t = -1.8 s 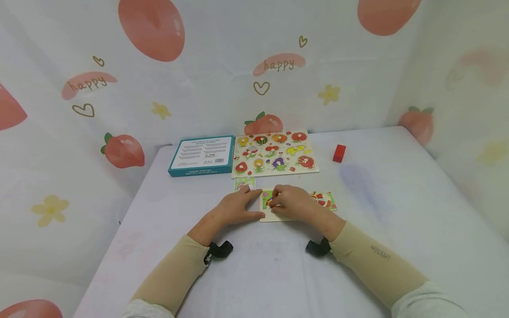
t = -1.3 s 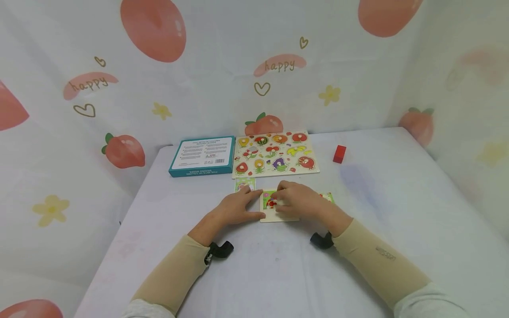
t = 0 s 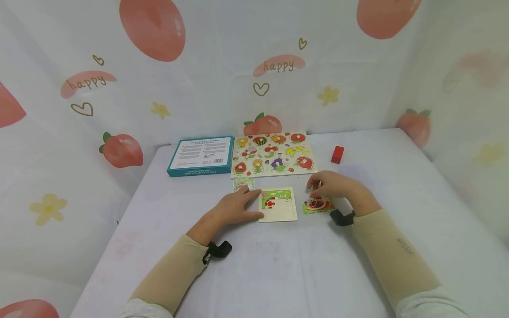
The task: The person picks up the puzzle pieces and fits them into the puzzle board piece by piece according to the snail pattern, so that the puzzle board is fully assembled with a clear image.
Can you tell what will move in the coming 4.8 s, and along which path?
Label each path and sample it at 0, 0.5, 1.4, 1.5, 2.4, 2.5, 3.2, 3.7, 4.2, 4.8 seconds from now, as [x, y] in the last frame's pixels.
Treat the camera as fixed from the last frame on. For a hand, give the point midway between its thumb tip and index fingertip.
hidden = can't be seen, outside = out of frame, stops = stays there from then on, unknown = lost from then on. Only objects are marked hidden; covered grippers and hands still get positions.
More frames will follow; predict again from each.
red patterned jigsaw piece with purple tab: [316, 199] [316, 196] [315, 197] [315, 197] [317, 182] [317, 179] [307, 171] [293, 176] [282, 188] [277, 201]
right hand: [308, 195] [314, 201] [314, 200] [314, 201] [317, 185] [317, 181] [310, 176] [295, 182] [282, 193] [277, 207]

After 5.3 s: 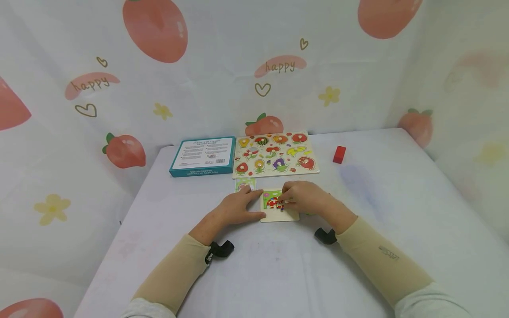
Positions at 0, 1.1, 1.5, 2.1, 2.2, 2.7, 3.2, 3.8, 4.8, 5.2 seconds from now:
right hand: [278, 208] [278, 208] [286, 196] [306, 185] [310, 185] [325, 193] [329, 202] [325, 202] stops

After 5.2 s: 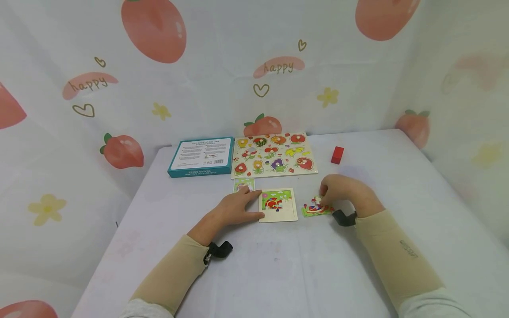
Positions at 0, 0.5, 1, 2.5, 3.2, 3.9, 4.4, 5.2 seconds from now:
green and white jigsaw piece with red tab: [321, 199] [324, 182] [324, 168] [289, 195] [287, 201] stops
right hand: [321, 204] [324, 185] [322, 171] [288, 197] [286, 204] [285, 208] [283, 206] [296, 204]

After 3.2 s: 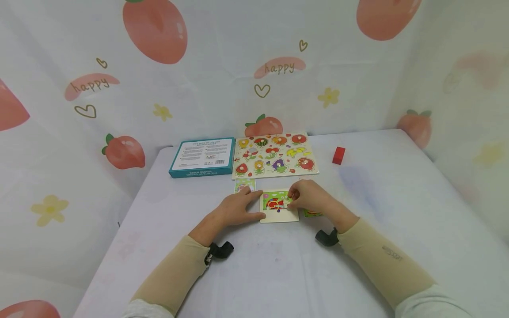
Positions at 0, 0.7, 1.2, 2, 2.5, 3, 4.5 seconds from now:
mostly green corner jigsaw piece: [308, 214] [308, 214] [308, 214] [308, 214] [307, 211] [305, 204] [314, 175]
right hand: [287, 205] [287, 208] [284, 207] [297, 205] [305, 215] [305, 208] [312, 177]

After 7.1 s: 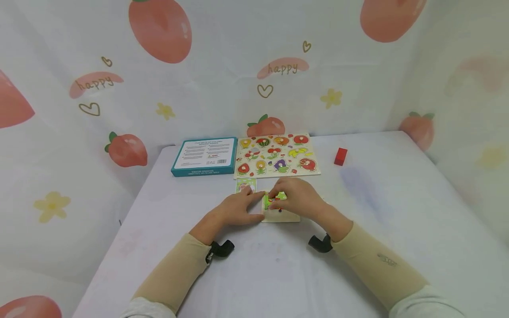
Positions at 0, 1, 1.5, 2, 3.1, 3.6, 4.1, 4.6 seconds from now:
mostly green corner jigsaw piece: [268, 202] [270, 213] stops
red, purple and green striped jigsaw piece: [317, 202] [317, 202] [317, 202] [317, 202] [316, 186] [312, 167] [314, 158] [291, 175]
right hand: [267, 205] [268, 220] [278, 204] [304, 196] [312, 190] [316, 168] [317, 154] [291, 177]

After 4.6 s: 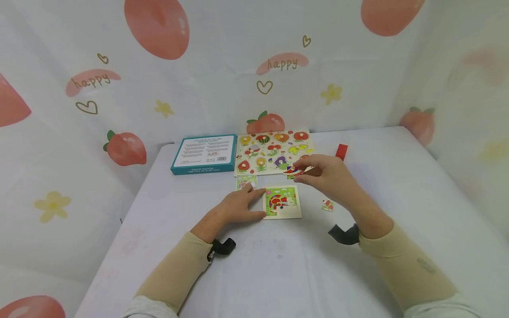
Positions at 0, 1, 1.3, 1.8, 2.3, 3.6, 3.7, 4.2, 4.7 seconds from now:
red, purple and green striped jigsaw piece: [293, 173] [281, 206] stops
right hand: [292, 174] [278, 209] [278, 215] [280, 217] [278, 215] stops

